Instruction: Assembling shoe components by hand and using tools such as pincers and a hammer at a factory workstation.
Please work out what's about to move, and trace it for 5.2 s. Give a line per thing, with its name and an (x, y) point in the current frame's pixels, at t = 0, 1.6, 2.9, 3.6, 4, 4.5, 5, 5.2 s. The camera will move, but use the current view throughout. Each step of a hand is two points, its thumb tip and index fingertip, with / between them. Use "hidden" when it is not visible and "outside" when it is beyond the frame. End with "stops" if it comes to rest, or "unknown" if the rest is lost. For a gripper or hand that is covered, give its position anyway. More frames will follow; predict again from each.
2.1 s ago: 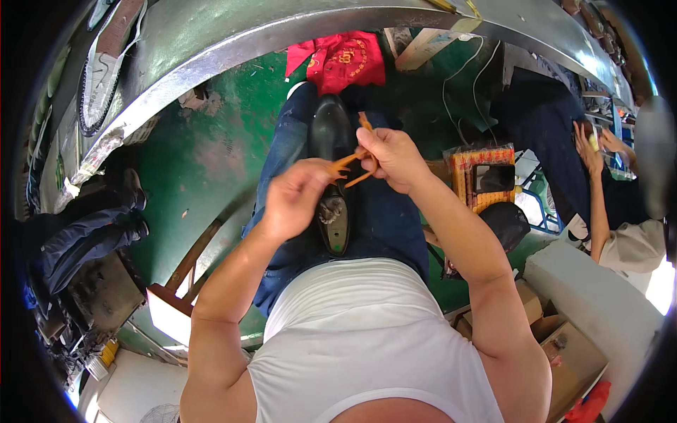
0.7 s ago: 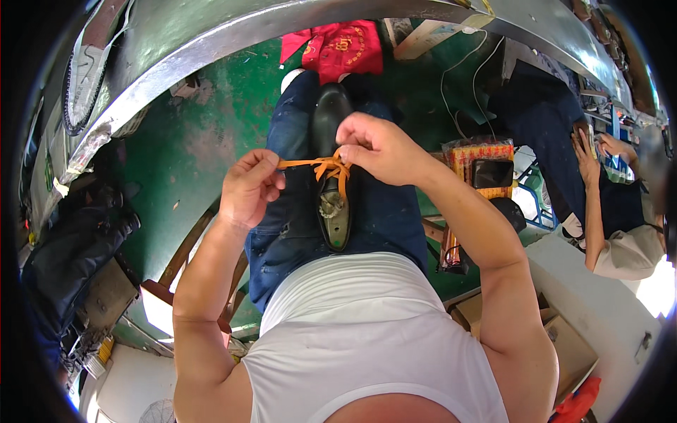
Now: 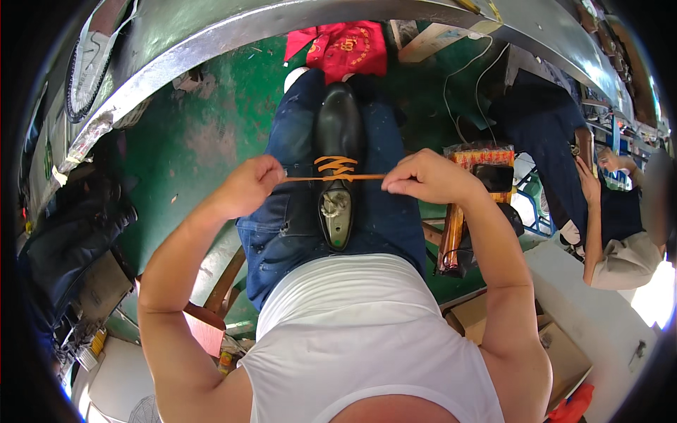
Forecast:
black shoe with orange laces: (337, 167) (337, 168) (341, 170) (343, 153) (339, 167) (343, 154) (340, 180) (333, 191)
metal pincers with brass-colored handles: (468, 5) (468, 5) (468, 5) (468, 5) (468, 5) outside (387, 181) (381, 194)
left hand: (277, 164)/(279, 168) (321, 174)/(341, 154) (332, 174)/(337, 170) (350, 112)/(326, 98) (356, 133)/(331, 101) (361, 112)/(323, 82) (336, 140)/(332, 91) (317, 153)/(316, 104)
right hand: (390, 182)/(386, 181) (334, 170)/(335, 176) (353, 177)/(350, 182) (343, 225)/(334, 212) (398, 184)/(401, 166) outside (393, 220)/(376, 213) (392, 230)/(372, 223)

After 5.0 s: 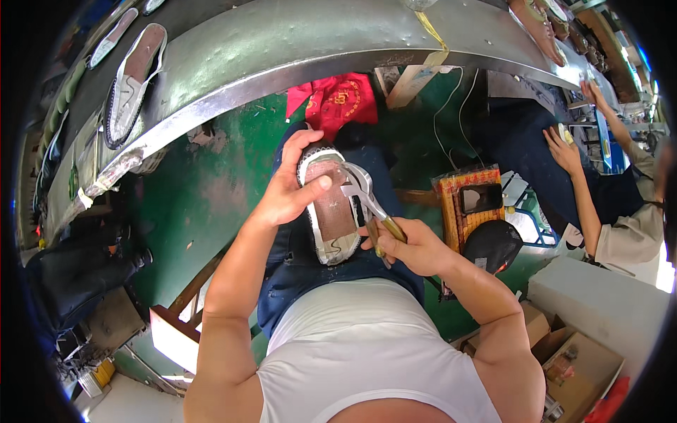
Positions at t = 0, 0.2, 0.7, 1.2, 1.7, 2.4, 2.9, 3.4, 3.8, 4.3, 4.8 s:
black shoe with orange laces: (330, 206) (325, 214) (317, 220) (316, 210) (319, 208) (324, 203) (325, 204) (326, 203) (327, 202) (327, 200) (346, 247)
metal pincers with brass-colored handles: (372, 206) (366, 215) (362, 218) (344, 182) (347, 185) (351, 180) (354, 181) (353, 182) (358, 187) (344, 161) (401, 182)
left hand: (324, 173)/(319, 135) (309, 183)/(306, 146) (300, 187)/(298, 152) (298, 171)/(298, 147) (295, 165)/(293, 143) (301, 162)/(304, 140) (297, 189)/(296, 133) (289, 179)/(303, 138) (310, 151)/(309, 139) (313, 158)/(312, 135) (355, 280)/(356, 248)
right hand: (379, 237)/(365, 235) (377, 244)/(361, 242) (372, 248)/(357, 250) (351, 207)/(360, 212) (356, 209)/(353, 204) (349, 197)/(357, 204) (352, 197)/(360, 200) (354, 209)/(359, 210) (369, 220)/(373, 219) (349, 178)/(357, 178) (367, 237)/(370, 200)

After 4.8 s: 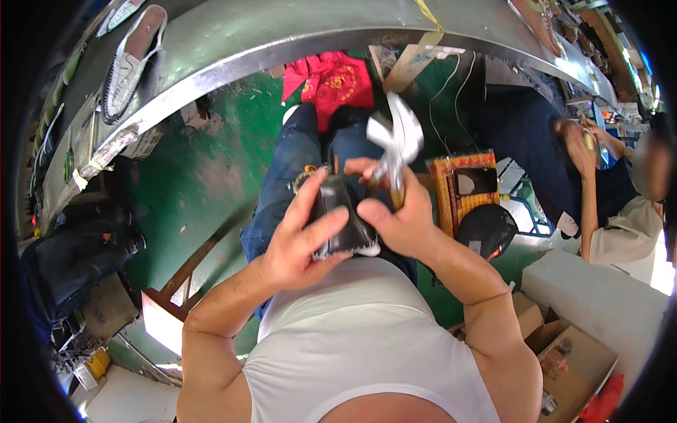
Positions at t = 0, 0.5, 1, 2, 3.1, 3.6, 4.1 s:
black shoe with orange laces: (338, 215) (341, 235) (336, 161) (350, 176) (349, 171) (351, 170) (333, 185)
metal pincers with brass-colored handles: (396, 153) (413, 313) (388, 148) (364, 198) (370, 158) (390, 182) (403, 188)
left hand: (347, 252)/(348, 213) (345, 280)/(354, 282) (331, 178)/(305, 139) (319, 174)/(323, 163) (346, 193)/(352, 162) (327, 216)/(318, 158) (362, 136)/(344, 95)
right hand: (360, 204)/(364, 168) (365, 275)/(379, 260) (356, 182)/(363, 168) (387, 214)/(386, 201) (375, 173)/(388, 173) (394, 204)/(395, 209) (397, 211)/(393, 200)

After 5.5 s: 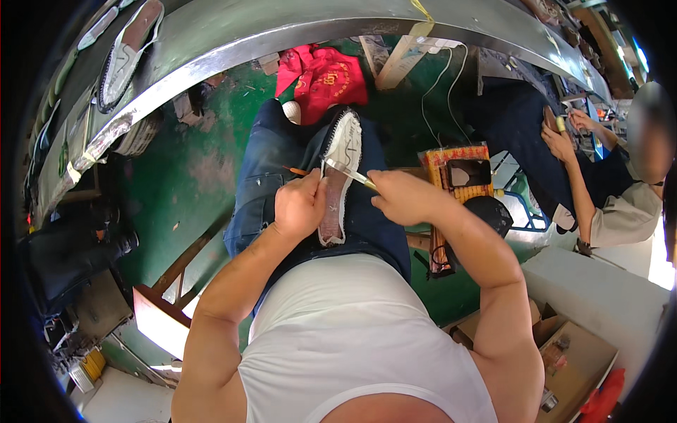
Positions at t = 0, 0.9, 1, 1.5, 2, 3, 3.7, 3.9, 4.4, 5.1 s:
black shoe with orange laces: (337, 177) (335, 173) (331, 172) (331, 174) (331, 171) (334, 173) (338, 175) (336, 176) (340, 178) (319, 175)
metal pincers with brass-colored handles: (354, 176) (354, 190) (361, 185) (349, 179) (343, 180) (355, 152) (360, 204) (355, 215) (358, 228) (378, 180)
left hand: (324, 179)/(320, 178) (323, 151)/(327, 146) (323, 150)/(328, 144) (306, 152)/(324, 156) (308, 152)/(326, 152) (341, 158)/(330, 151) (335, 174)/(322, 148) (335, 171)/(325, 149) (332, 197)/(313, 164) (303, 203)/(300, 176)
right hand: (373, 197)/(375, 189) (350, 198)/(349, 208) (359, 197)/(356, 204) (359, 202)/(364, 196) (341, 198)/(350, 203) (361, 164)/(374, 180) (372, 220)/(384, 223) (368, 226)/(382, 218) (369, 238)/(382, 235) (381, 193)/(382, 207)

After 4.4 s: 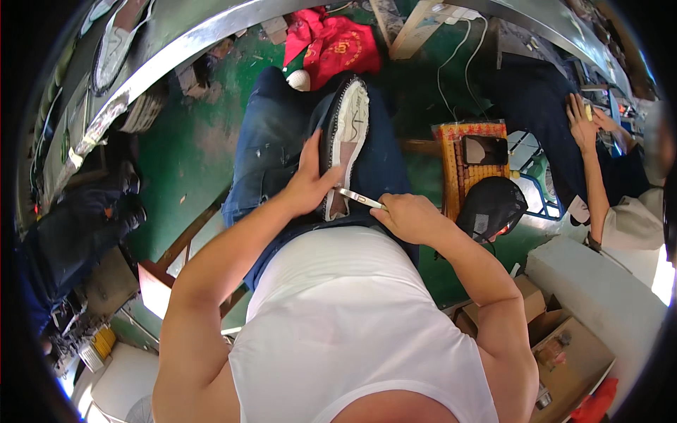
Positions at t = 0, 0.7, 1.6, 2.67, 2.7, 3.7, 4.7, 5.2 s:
black shoe with orange laces: (344, 146) (319, 143) outside outside stops
metal pincers with brass-colored handles: (363, 200) (385, 149) outside outside outside (375, 198) stops
black shoe with red-orange laces: hidden hidden hidden outside outside (275, 13) (308, 142) (306, 130)
black shoe with orange laces: hidden hidden hidden outside outside (146, 25) stops
left hand: (336, 166)/(317, 131) (302, 172)/(302, 143) outside outside outside (260, 63)/(244, 22) (303, 75)/(311, 80) (300, 91)/(303, 79)
right hand: (374, 210)/(389, 208) (389, 163)/(389, 178) outside outside outside (432, 46)/(364, 73) (346, 130)/(336, 142) (348, 124)/(339, 140)

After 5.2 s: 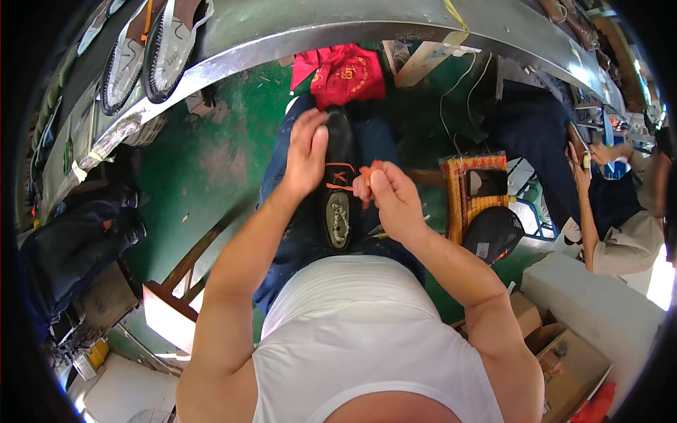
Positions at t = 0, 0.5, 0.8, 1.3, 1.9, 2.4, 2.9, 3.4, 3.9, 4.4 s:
metal pincers with brass-colored handles: (391, 236) (391, 236) (391, 236) (391, 236) (391, 236) (391, 236) (391, 236) (391, 236) (390, 240) (420, 219)
black shoe with red-orange laces: (337, 178) (339, 170) (343, 168) (342, 167) (344, 165) (344, 170) (344, 163) (341, 167) (350, 172) (340, 195)
left hand: (323, 130)/(324, 117) (290, 144)/(302, 155) (286, 130)/(298, 135) (341, 160)/(346, 165) (282, 172)/(276, 158) (289, 196)/(287, 203) (340, 177)/(353, 164) (345, 174)/(352, 165) (361, 120)/(343, 109) (348, 137)/(338, 116)
right hand: (374, 172)/(364, 186) (408, 124)/(393, 126) (345, 178)/(355, 183) (368, 207)/(376, 193) (364, 159)/(356, 150) (402, 184)/(403, 182) (343, 178)/(349, 186) (355, 179)/(357, 177) (403, 248)/(409, 222) (426, 250)/(422, 235)

